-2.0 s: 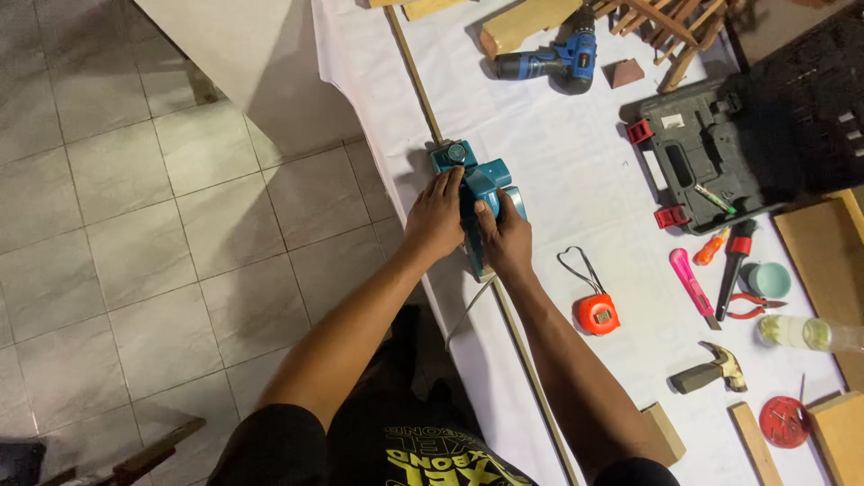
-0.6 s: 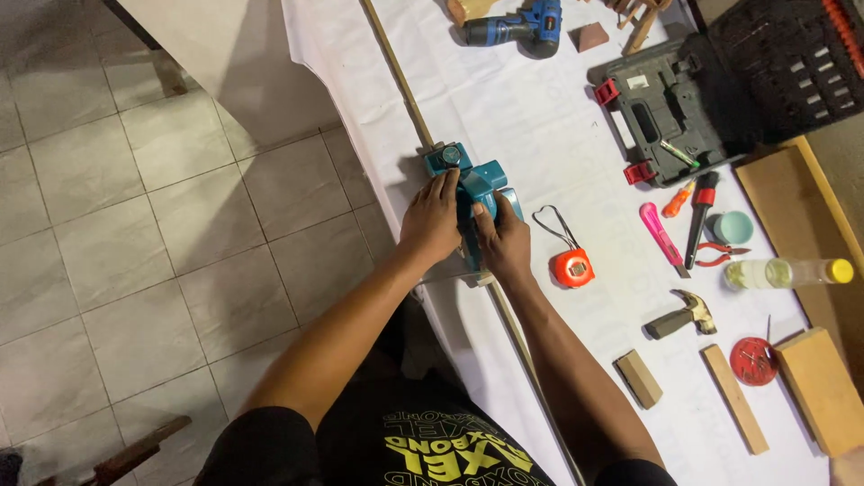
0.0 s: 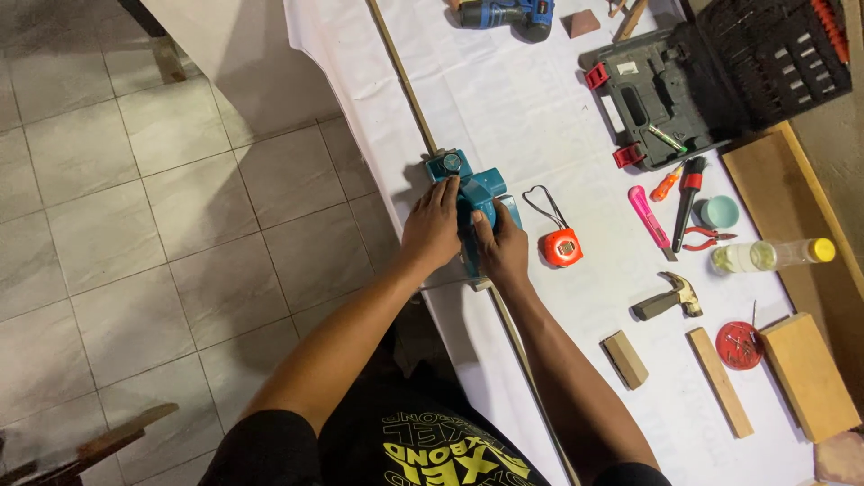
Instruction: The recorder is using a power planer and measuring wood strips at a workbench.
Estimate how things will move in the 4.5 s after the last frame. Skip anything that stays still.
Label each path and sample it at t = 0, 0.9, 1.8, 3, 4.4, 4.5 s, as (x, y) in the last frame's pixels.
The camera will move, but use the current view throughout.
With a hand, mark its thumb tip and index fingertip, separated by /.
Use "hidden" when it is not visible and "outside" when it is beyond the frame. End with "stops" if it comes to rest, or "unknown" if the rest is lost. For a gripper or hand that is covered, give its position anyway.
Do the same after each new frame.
teal power planer: (473, 209) (449, 130) (472, 180) (473, 210) (505, 274) (517, 307)
left hand: (453, 225)/(452, 175) (433, 149)/(430, 100) (452, 205)/(452, 144) (452, 222)/(454, 177) (483, 287)/(485, 241) (491, 319)/(496, 273)
right hand: (475, 214)/(492, 200) (449, 127)/(463, 122) (475, 177)/(488, 170) (475, 216)/(489, 202) (508, 284)/(521, 265) (520, 318)/(533, 297)

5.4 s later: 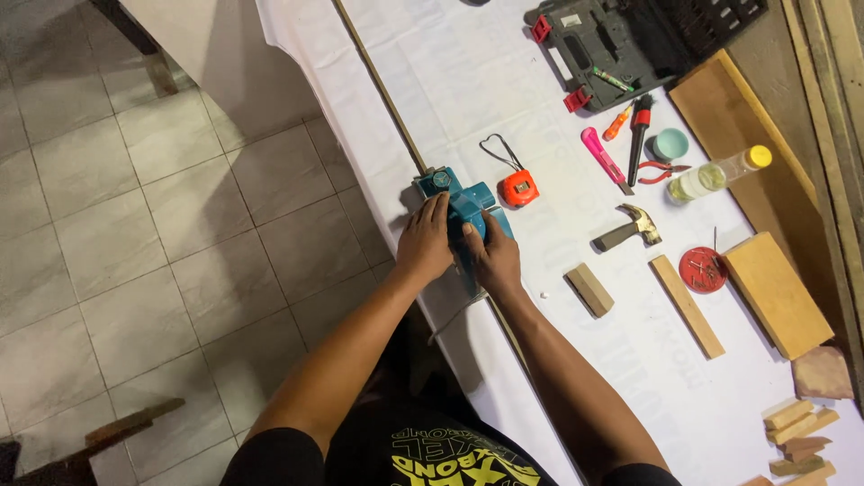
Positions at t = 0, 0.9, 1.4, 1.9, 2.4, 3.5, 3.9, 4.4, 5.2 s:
teal power planer: (464, 221) (442, 161) (483, 273) (515, 347) (503, 309) (458, 232) (492, 306) (531, 398) (491, 324)
left hand: (446, 240)/(444, 193) (430, 182)/(421, 135) (462, 287)/(461, 241) (489, 358)/(488, 309) (477, 320)/(476, 273) (440, 245)/(437, 199) (468, 316)/(469, 269) (501, 407)/(506, 358) (466, 338)/(466, 288)
right hand: (466, 226)/(483, 212) (442, 162)/(455, 155) (484, 279)/(499, 260) (515, 358)/(526, 329) (499, 317)/(514, 291) (457, 236)/(474, 220) (493, 314)/(507, 292) (534, 410)/(543, 379) (491, 334)/(505, 308)

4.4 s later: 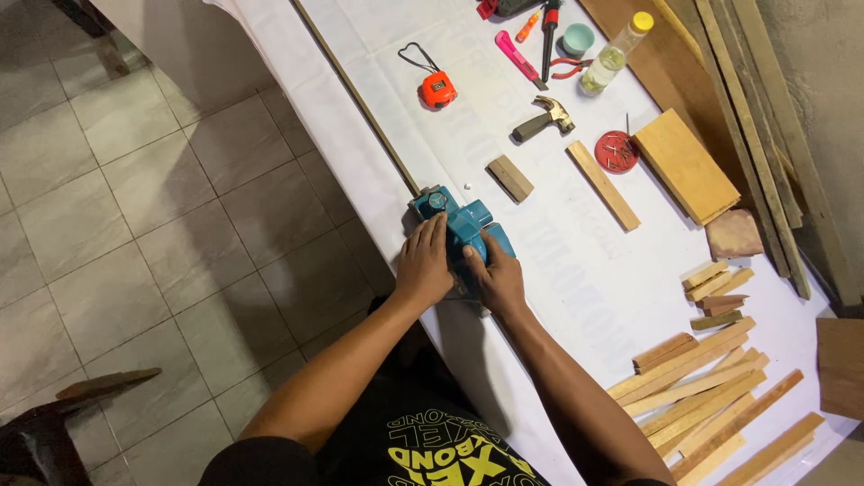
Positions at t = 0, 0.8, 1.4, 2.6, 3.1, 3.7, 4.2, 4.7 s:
teal power planer: (463, 239) (427, 187) (389, 110) (530, 233) (558, 237) (563, 234) (560, 240) (561, 214)
folded piece of sandpaper: (509, 178) (509, 178) (509, 178) (509, 178) (509, 178) (509, 178) (509, 178) (488, 163)
left hand: (445, 265)/(441, 214) (406, 208)/(398, 158) (366, 119)/(358, 69) (512, 224)/(536, 205) (545, 234)/(569, 214) (550, 238)/(578, 212) (517, 226)/(534, 194) (474, 167)/(489, 142)
right hand: (466, 248)/(477, 229) (419, 186)/(436, 172) (374, 94)/(393, 87) (521, 245)/(545, 230) (558, 249)/(581, 241) (566, 247)/(595, 235) (554, 213)/(574, 199) (481, 157)/(497, 141)

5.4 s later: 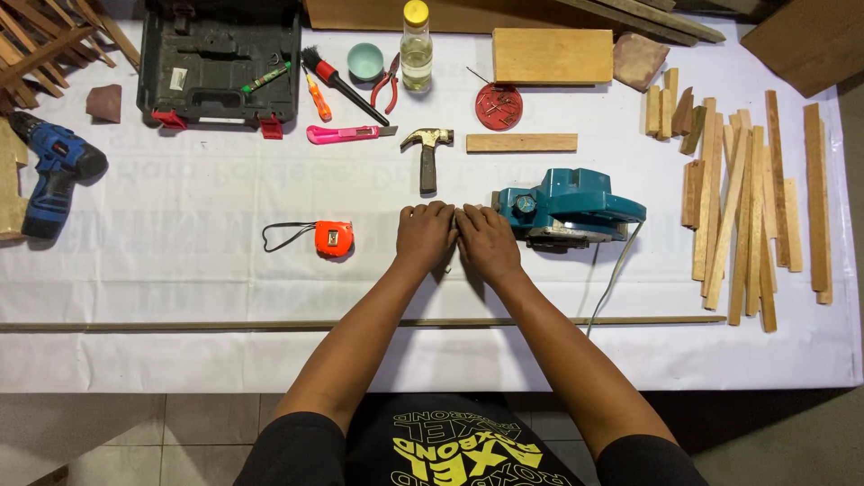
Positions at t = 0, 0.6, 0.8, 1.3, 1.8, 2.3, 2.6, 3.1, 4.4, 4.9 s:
folded piece of sandpaper: (455, 223) (441, 227) (413, 242) (346, 266) (305, 290) (260, 297) (243, 305) (280, 308) (259, 303) (256, 302)
left hand: (454, 233)/(451, 208) (435, 221)/(434, 214) (403, 234)/(404, 225) (363, 293)/(332, 260) (318, 307)/(292, 299) (234, 322)/(241, 315) (234, 324)/(227, 316) (299, 324)/(288, 314) (272, 319)/(257, 310) (270, 324)/(253, 313)
right hand: (460, 238)/(457, 209) (453, 243)/(442, 214) (430, 257)/(404, 229) (361, 272)/(338, 265) (314, 294)/(291, 287) (267, 293)/(227, 279) (249, 298)/(234, 295) (294, 304)/(270, 306) (271, 299)/(246, 303) (268, 301)/(245, 303)

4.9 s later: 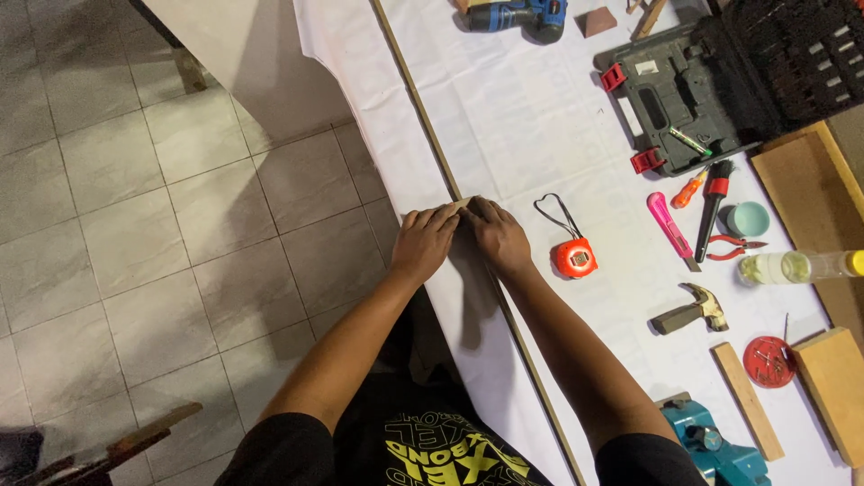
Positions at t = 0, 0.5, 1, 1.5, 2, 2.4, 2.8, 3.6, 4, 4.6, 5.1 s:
folded piece of sandpaper: (456, 207) (439, 164) (443, 175) (442, 189) (424, 118) (428, 108) (443, 176) (442, 181) (426, 127) (414, 89) (434, 152)
left hand: (451, 234)/(454, 215) (432, 194)/(437, 172) (437, 199)/(439, 188) (434, 220)/(437, 203) (414, 151)/(417, 134) (423, 138)/(423, 123) (439, 203)/(440, 184) (433, 212)/(434, 196) (416, 164)/(417, 150) (404, 122)/(407, 108) (424, 183)/(427, 170)
right hand: (476, 226)/(464, 207) (455, 182)/(444, 163) (455, 187)/(446, 174) (459, 208)/(447, 190) (433, 130)/(425, 118) (435, 117)/(428, 108) (456, 189)/(448, 171) (454, 201)/(446, 184) (434, 140)/(427, 128) (418, 99)/(414, 92) (445, 164)/(435, 151)

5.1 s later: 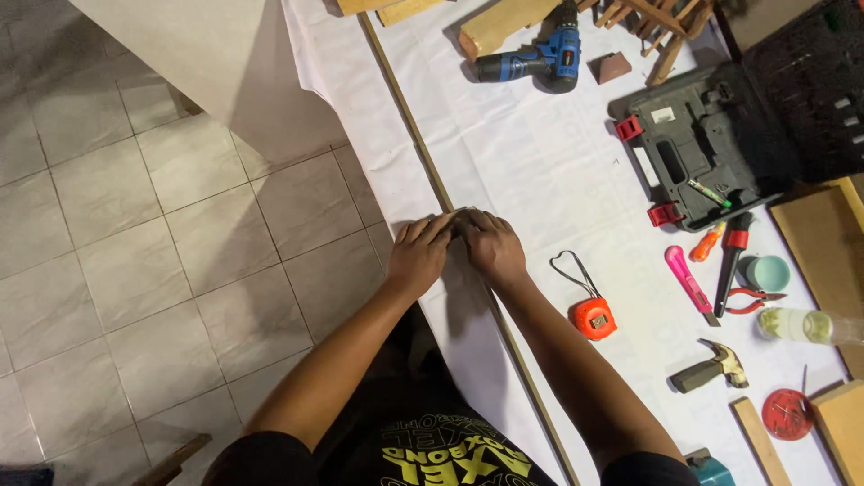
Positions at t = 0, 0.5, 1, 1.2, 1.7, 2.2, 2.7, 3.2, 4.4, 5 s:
folded piece of sandpaper: (455, 217) (446, 194) (434, 124) (436, 122) (445, 186) (443, 193) (425, 137) (413, 85) (461, 227) (460, 230)
left hand: (443, 247)/(446, 233) (433, 228)/(434, 216) (427, 157)/(423, 155) (428, 153)/(430, 141) (434, 217)/(434, 203) (430, 226)/(431, 218) (416, 172)/(413, 168) (409, 124)/(406, 117) (449, 255)/(454, 238) (447, 261)/(453, 243)
right hand: (468, 233)/(457, 220) (453, 212)/(447, 201) (439, 133)/(434, 125) (441, 128)/(433, 120) (455, 203)/(445, 189) (450, 210)/(443, 198) (432, 147)/(425, 139) (417, 90)/(411, 83) (471, 249)/(463, 231) (472, 257)/(462, 235)

